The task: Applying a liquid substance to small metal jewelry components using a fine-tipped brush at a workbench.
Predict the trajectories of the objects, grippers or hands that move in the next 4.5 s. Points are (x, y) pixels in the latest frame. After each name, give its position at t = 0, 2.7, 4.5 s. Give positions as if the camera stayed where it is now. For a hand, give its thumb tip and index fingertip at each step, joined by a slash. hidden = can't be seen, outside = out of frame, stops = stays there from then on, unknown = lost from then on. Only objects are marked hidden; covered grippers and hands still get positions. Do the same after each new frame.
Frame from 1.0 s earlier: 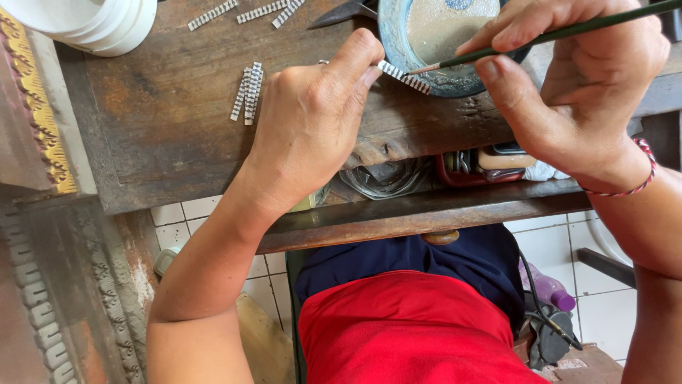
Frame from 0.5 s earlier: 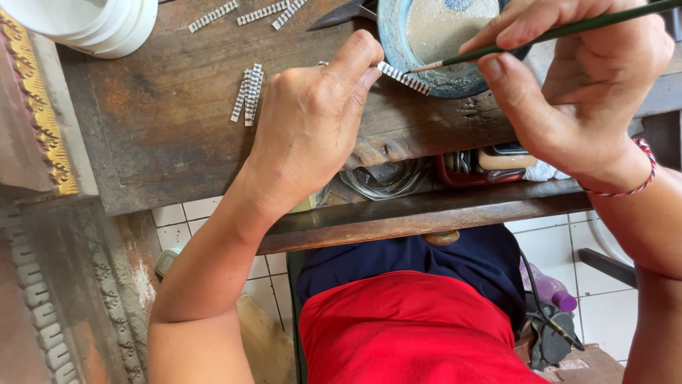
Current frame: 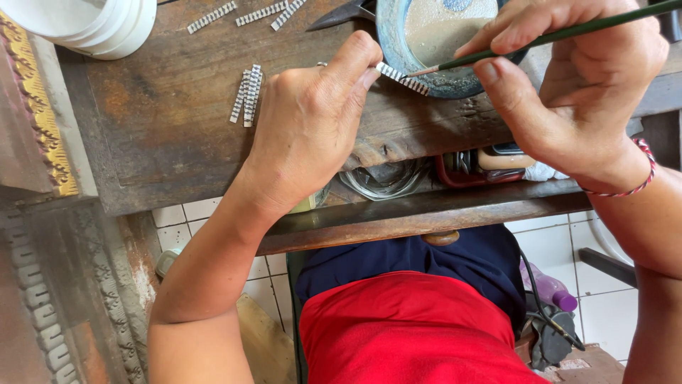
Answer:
green fine-tipped brush: (554, 35) (571, 29) outside
right hand: (485, 53)/(508, 46) (515, 33)/(537, 36) outside

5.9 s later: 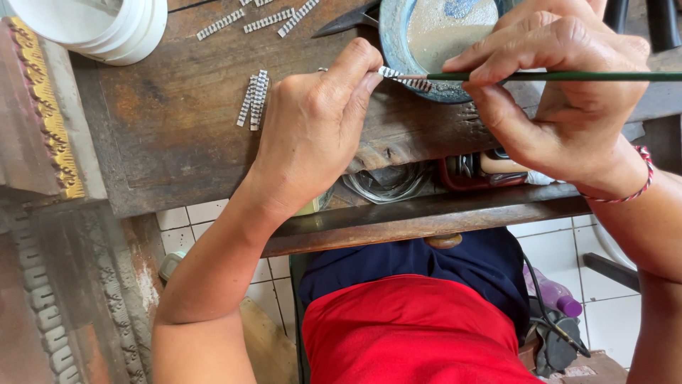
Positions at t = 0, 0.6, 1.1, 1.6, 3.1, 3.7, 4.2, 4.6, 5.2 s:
green fine-tipped brush: (541, 76) (543, 73) (546, 70) (549, 67) (546, 66) (542, 67) (542, 67) (543, 65) (563, 59)
right hand: (477, 60)/(484, 79) (482, 63)/(492, 76) (486, 61)/(497, 73) (485, 59)/(497, 71) (478, 58)/(493, 70) (474, 57)/(487, 72) (477, 55)/(489, 71) (475, 56)/(488, 70) (491, 56)/(508, 63)

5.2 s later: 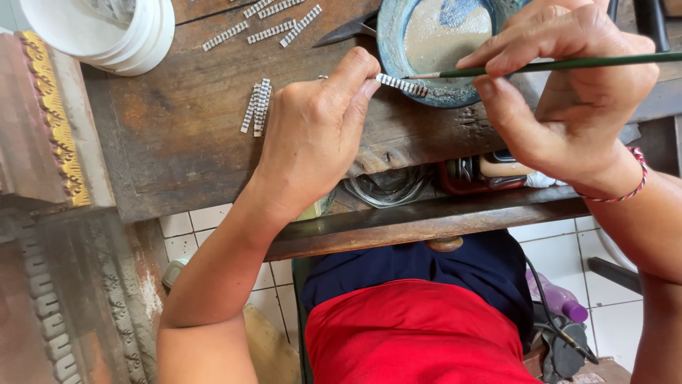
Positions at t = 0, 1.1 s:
green fine-tipped brush: (552, 65) (592, 33)
small segmented silver strip: (402, 84) (378, 53)
left hand: (370, 80)/(368, 85) (341, 56)/(343, 67)
right hand: (483, 63)/(500, 69) (553, 38)/(588, 20)

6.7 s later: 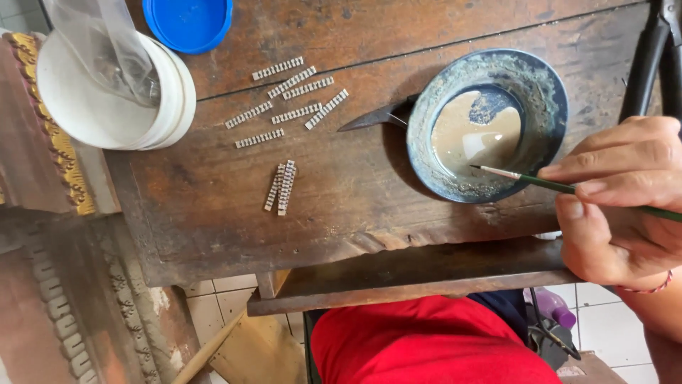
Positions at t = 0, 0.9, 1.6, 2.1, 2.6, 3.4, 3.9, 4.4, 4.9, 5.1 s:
green fine-tipped brush: (602, 198) (625, 201) (605, 211) (623, 244) (592, 230) (593, 215) (587, 221) (600, 211) (639, 172) (630, 169)
small segmented silver strip: (287, 187) (287, 187) (287, 187) (323, 194) (366, 203) (480, 182) (471, 186) (451, 180) (428, 174) (428, 173)
left hand: (297, 375)/(304, 377) (151, 300)/(152, 299) (292, 217)/(295, 220) (303, 212)/(308, 228) (374, 237)/(373, 248) (475, 211)/(467, 202) (455, 213)/(459, 211) (425, 212)/(429, 208) (402, 204)/(402, 205) (397, 201)/(400, 203)
right hand: (573, 187)/(583, 189) (580, 189)/(584, 187) (546, 198)/(548, 202) (567, 207)/(547, 204) (561, 181)/(540, 223) (521, 191)/(539, 213) (525, 196)/(534, 216) (539, 194)/(552, 198) (567, 152)/(576, 130) (574, 155)/(571, 136)

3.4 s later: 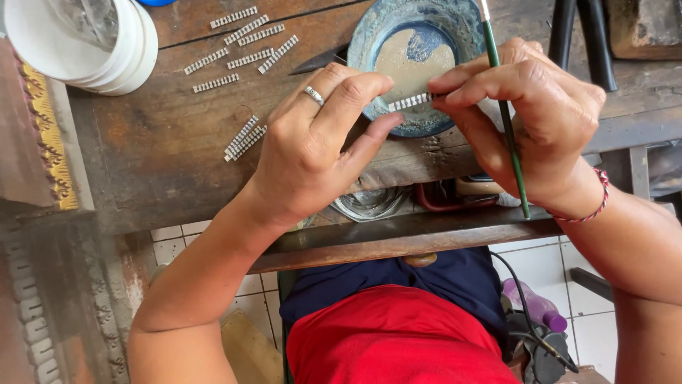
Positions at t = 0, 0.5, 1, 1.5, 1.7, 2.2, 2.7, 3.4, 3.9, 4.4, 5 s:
green fine-tipped brush: (502, 98) (495, 102) (505, 88) (542, 57) (533, 54) (547, 42) (544, 43) (527, 40) (566, 34) (569, 18) (584, 7)
small segmented silver strip: (413, 101) (406, 106) (390, 106) (371, 107) (372, 105) (371, 103) (370, 103) (364, 103) (371, 106) stops
left hand: (397, 107)/(382, 87) (379, 112)/(382, 108) (354, 118)/(358, 115) (336, 117)/(336, 120) (332, 116)/(335, 118) (329, 113)/(333, 119) (329, 113)/(330, 119) (335, 116)/(333, 120) stops
right hand: (439, 86)/(454, 103) (440, 88)/(450, 106) (453, 85)/(463, 84) (480, 50)/(487, 29) (484, 49)/(484, 37) (512, 45)/(512, 48) (506, 44)/(509, 47) (495, 50)/(535, 18) (539, 46)/(542, 33) (555, 22)/(542, 24) (558, 11)/(566, 18)

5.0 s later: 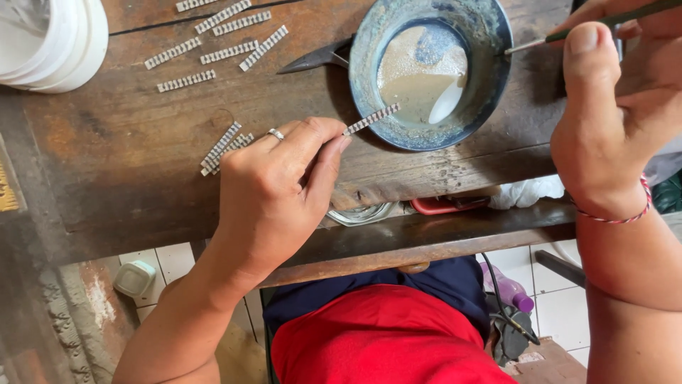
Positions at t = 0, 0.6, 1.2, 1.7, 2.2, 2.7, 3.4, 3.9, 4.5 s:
green fine-tipped brush: (618, 19) (588, 34) (594, 21) (557, 63) (577, 46) (539, 26) (582, 43) (587, 19) (572, 18)
right hand: (590, 23)/(594, 30) (557, 39)/(582, 36) (544, 27)/(574, 9) (513, 63)/(540, 55) (535, 39)/(541, 37) (536, 27)/(567, 11) (530, 37)/(535, 26) (539, 27)/(577, 20) (524, 27)/(572, 11)

